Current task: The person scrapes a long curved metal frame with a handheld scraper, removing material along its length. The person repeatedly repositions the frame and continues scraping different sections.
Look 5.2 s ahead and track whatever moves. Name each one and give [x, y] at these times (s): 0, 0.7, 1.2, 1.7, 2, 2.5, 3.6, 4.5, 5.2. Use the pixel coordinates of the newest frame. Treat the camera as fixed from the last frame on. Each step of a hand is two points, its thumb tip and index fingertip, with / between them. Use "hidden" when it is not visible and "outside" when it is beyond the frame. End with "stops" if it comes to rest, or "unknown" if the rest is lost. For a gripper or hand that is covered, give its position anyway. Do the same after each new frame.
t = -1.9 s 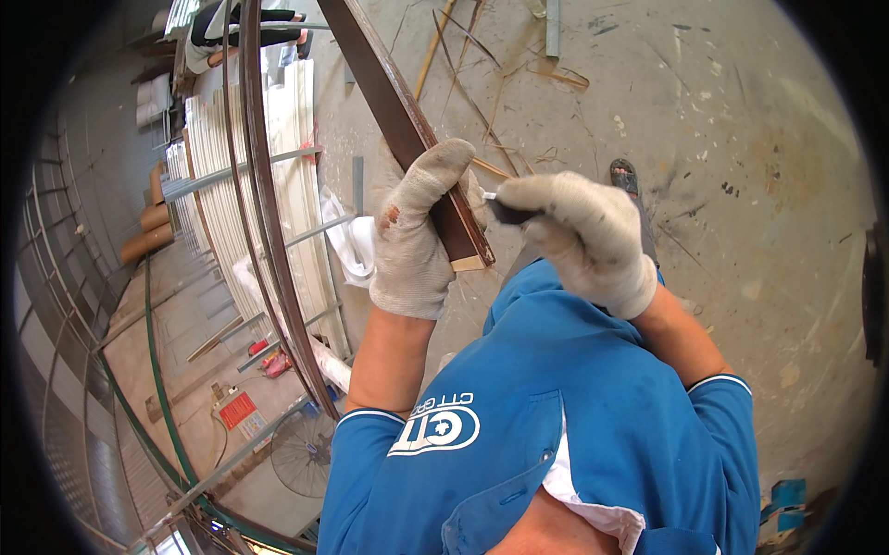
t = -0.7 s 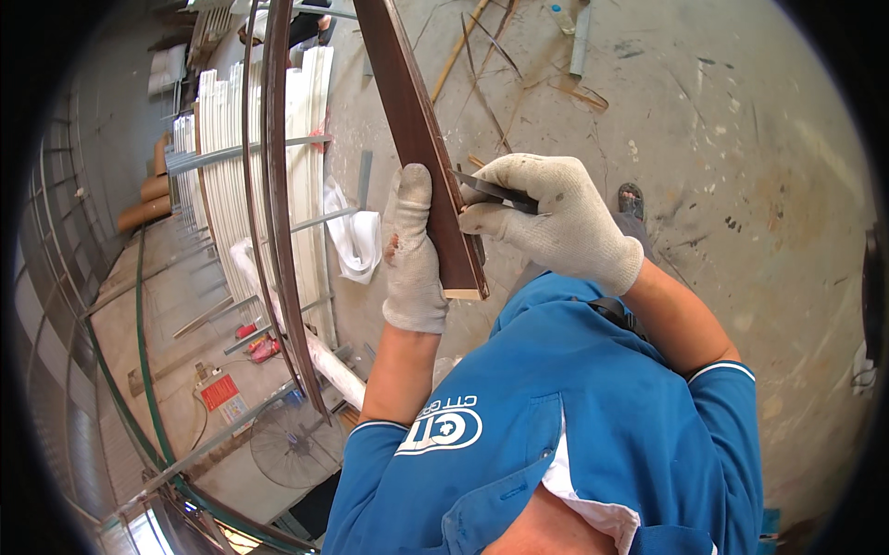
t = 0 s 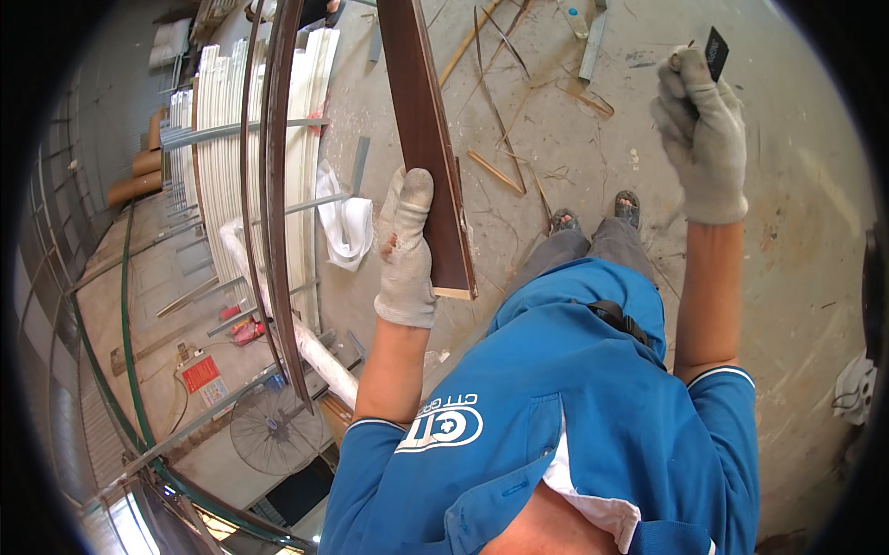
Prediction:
long dark brown wood-grain frame piece: [422, 122] [422, 116] [417, 132] [393, 146] [387, 148] [378, 162] [365, 106] [439, 42] [389, 130]
flat black metal scraper blade: [714, 58] [429, 5] [431, 49] [402, 75] [385, 92] [357, 122] outside hidden hidden
left hand: [413, 171]/[439, 195] [411, 218]/[427, 178] [471, 293]/[459, 217] [418, 305]/[434, 232] [412, 296]/[427, 232] [399, 278]/[417, 235] [403, 282]/[414, 229] [424, 328]/[434, 284] [406, 297]/[410, 239]
right hand: [650, 54]/[637, 62] [425, 21]/[386, 47] [402, 65]/[410, 73] outside [382, 18]/[360, 15] [388, 145]/[343, 135] outside outside [380, 86]/[345, 87]

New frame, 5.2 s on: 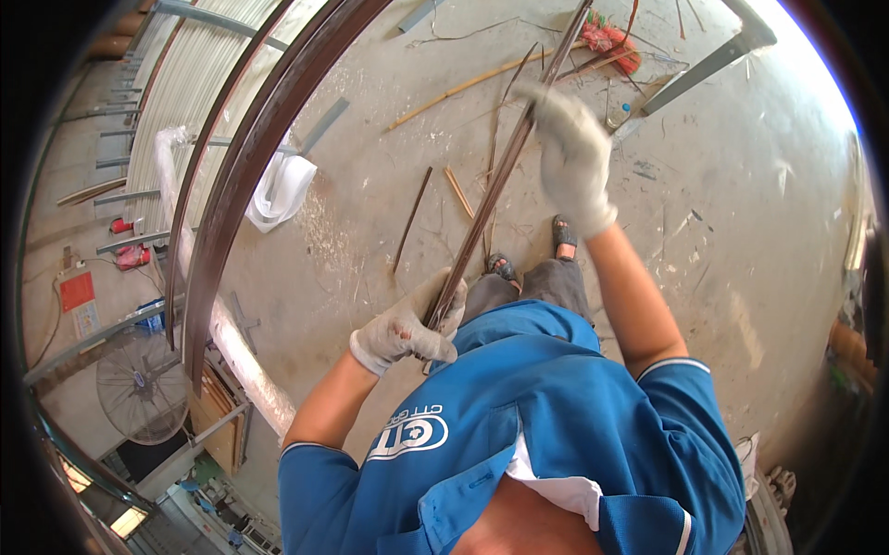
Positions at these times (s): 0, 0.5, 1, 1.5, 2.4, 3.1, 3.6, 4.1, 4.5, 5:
long dark brown wood-grain frame piece: [506, 166] [490, 189] [458, 205] [462, 234] [472, 246] [470, 235] [486, 232] [469, 232] [469, 211] [465, 209]
flat black metal scraper blade: hidden hidden [477, 315] [457, 332] [472, 322] [482, 323] [463, 342] [479, 328] [534, 299] [465, 344]
left hand: [451, 364]/[464, 296] [440, 364]/[449, 292] [433, 355]/[430, 264] [442, 374]/[443, 284] [439, 395]/[449, 276] [445, 379]/[450, 274] [467, 389]/[465, 279] [438, 402]/[456, 264] [445, 376]/[448, 252] [444, 364]/[453, 252]
right hand: [546, 126]/[517, 96] [550, 267]/[540, 255] [475, 323]/[468, 287] [447, 339]/[445, 306] [480, 331]/[464, 297] [473, 335]/[464, 299] [483, 312]/[450, 318] [468, 294]/[458, 292] [487, 294]/[488, 287] [474, 312]/[448, 310]

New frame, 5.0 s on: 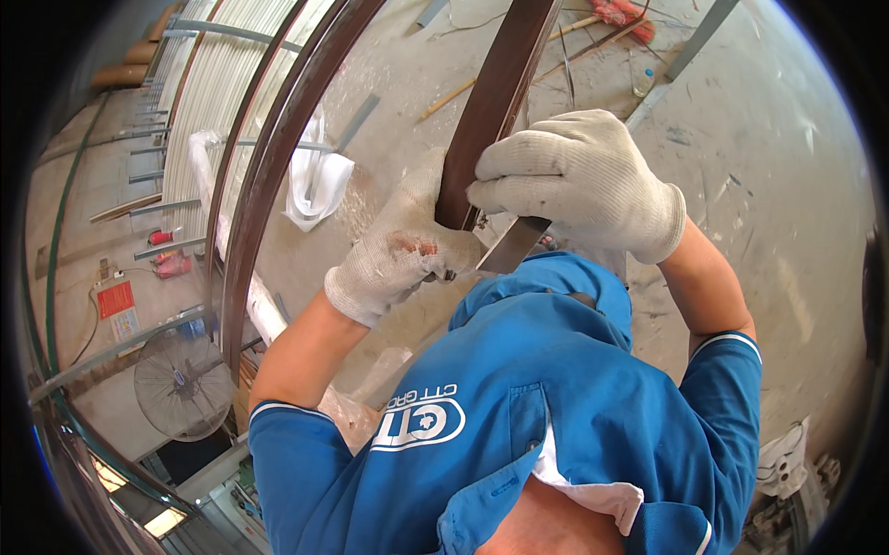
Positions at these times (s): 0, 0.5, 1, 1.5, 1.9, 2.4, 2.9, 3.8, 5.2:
long dark brown wood-grain frame piece: [496, 94] [496, 103] [524, 98] [534, 97] [544, 97] [543, 92] [566, 83] [582, 75] [582, 89]
flat black metal scraper blade: [514, 244] [568, 183] [579, 145] [587, 163] [620, 208] [553, 247] [571, 221] [581, 230] [684, 134]
left hand: [491, 259]/[491, 152] [508, 232]/[485, 170] [515, 270]/[516, 169] [545, 264]/[528, 179] [552, 257]/[521, 172] [565, 246]/[536, 161] [551, 238]/[530, 147] [585, 231]/[546, 150] [597, 251]/[567, 155]
right hand: [520, 208]/[491, 202] [504, 206]/[519, 175] [515, 162]/[520, 161] [511, 155]/[552, 182] [557, 176]/[567, 152] [569, 195]/[548, 165] [567, 213]/[556, 156] [602, 209]/[592, 153] [629, 138]/[631, 111]

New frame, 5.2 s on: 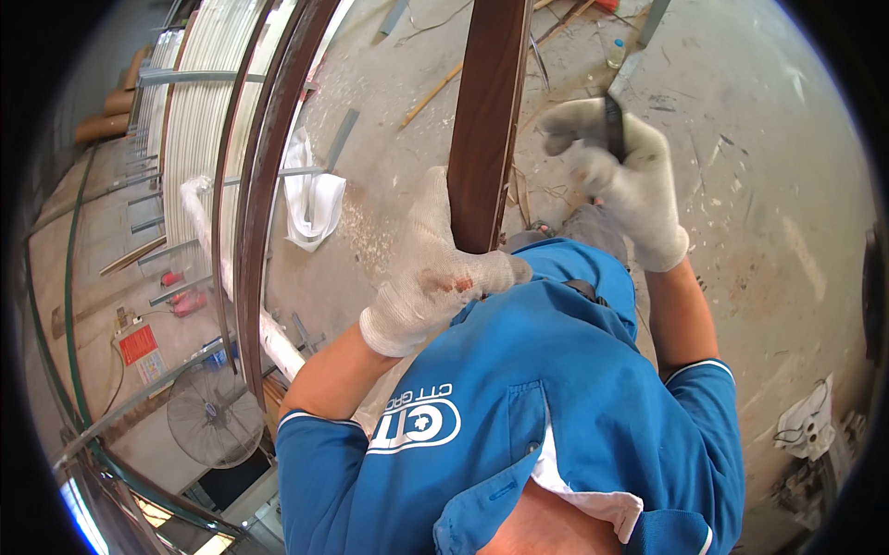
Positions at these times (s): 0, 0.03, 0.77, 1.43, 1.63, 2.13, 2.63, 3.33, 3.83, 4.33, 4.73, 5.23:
long dark brown wood-grain frame piece: [488, 108] [489, 107] [486, 97] [478, 99] [469, 90] [430, 71] [424, 61] [425, 58] [406, 73] [409, 68] [411, 50] [430, 37]
flat black metal scraper blade: [614, 128] [601, 132] [579, 96] [571, 162] [542, 183] [551, 119] [514, 161] outside [475, 96] [493, 145] [494, 127] [539, 21]
left hand: [516, 280]/[492, 176] [519, 279]/[492, 177] [515, 261]/[488, 166] [521, 255]/[481, 173] [517, 257]/[471, 167] [487, 248]/[439, 147] [484, 250]/[428, 144] [463, 235]/[413, 133] [464, 244]/[401, 133] [464, 240]/[403, 135] [471, 245]/[402, 129] [495, 251]/[415, 125]
right hand: [547, 149]/[550, 115] [539, 159]/[540, 126] [531, 134]/[525, 143] [531, 149]/[517, 110] [524, 141]/[494, 130] [498, 106]/[475, 79] [479, 121]/[468, 96] outside [463, 66]/[427, 48] [498, 80]/[469, 52] [498, 64]/[460, 28] [505, 36]/outside

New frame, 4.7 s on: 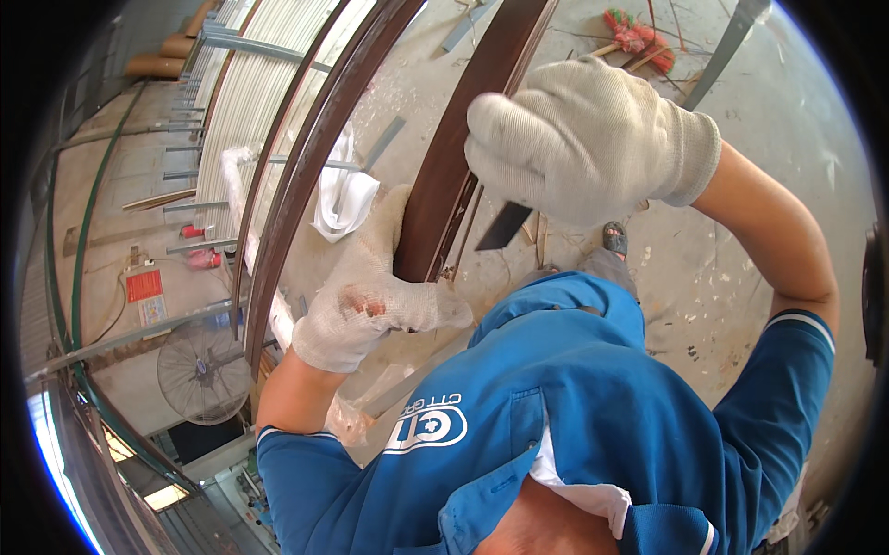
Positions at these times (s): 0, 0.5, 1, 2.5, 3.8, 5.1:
long dark brown wood-grain frame piece: [456, 136] [473, 129] [478, 126] [484, 124] [501, 86] [485, 107]
flat black metal scraper blade: [504, 226] [559, 146] [569, 116] [556, 136] hidden [615, 44]
left hand: [466, 313]/[436, 196] [481, 323]/[447, 197] [484, 324]/[457, 197] [486, 317]/[455, 199] [470, 302]/[457, 207] [469, 300]/[432, 219]
right hand: [521, 168]/[496, 137] [531, 150]/[497, 98] [529, 118]/[515, 99] [539, 95]/[539, 77] unknown

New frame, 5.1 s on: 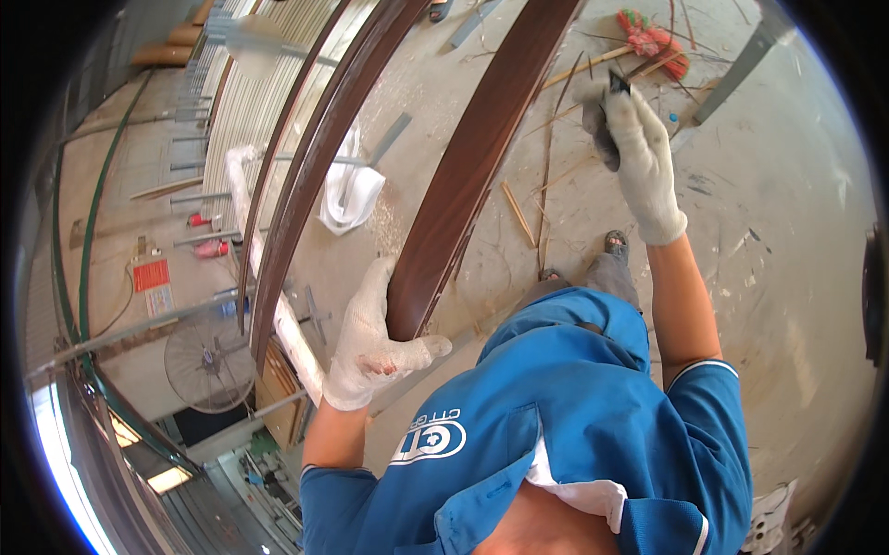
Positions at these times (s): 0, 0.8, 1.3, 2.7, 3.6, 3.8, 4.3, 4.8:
long dark brown wood-grain frame piece: [472, 153] [482, 103] [478, 104] [526, 153] [531, 161] [531, 159] [535, 161] [518, 156]
flat black metal scraper blade: [617, 86] [566, 86] [559, 72] [634, 51] [627, 58] [630, 61] [634, 72] [637, 70]
left hand: [448, 350]/[418, 265] [445, 351]/[410, 273] [439, 348]/[402, 267] [486, 310]/[468, 268] [501, 304]/[479, 266] [498, 305]/[477, 268] [500, 303]/[480, 268] [496, 295]/[474, 259]
right hand: [615, 94]/[577, 94] [573, 60]/[550, 68] [565, 41]/[542, 49] [608, 59]/[615, 73] [603, 70]/[602, 87] [606, 69]/[601, 84] [598, 73]/[604, 87] [612, 72]/[608, 82]

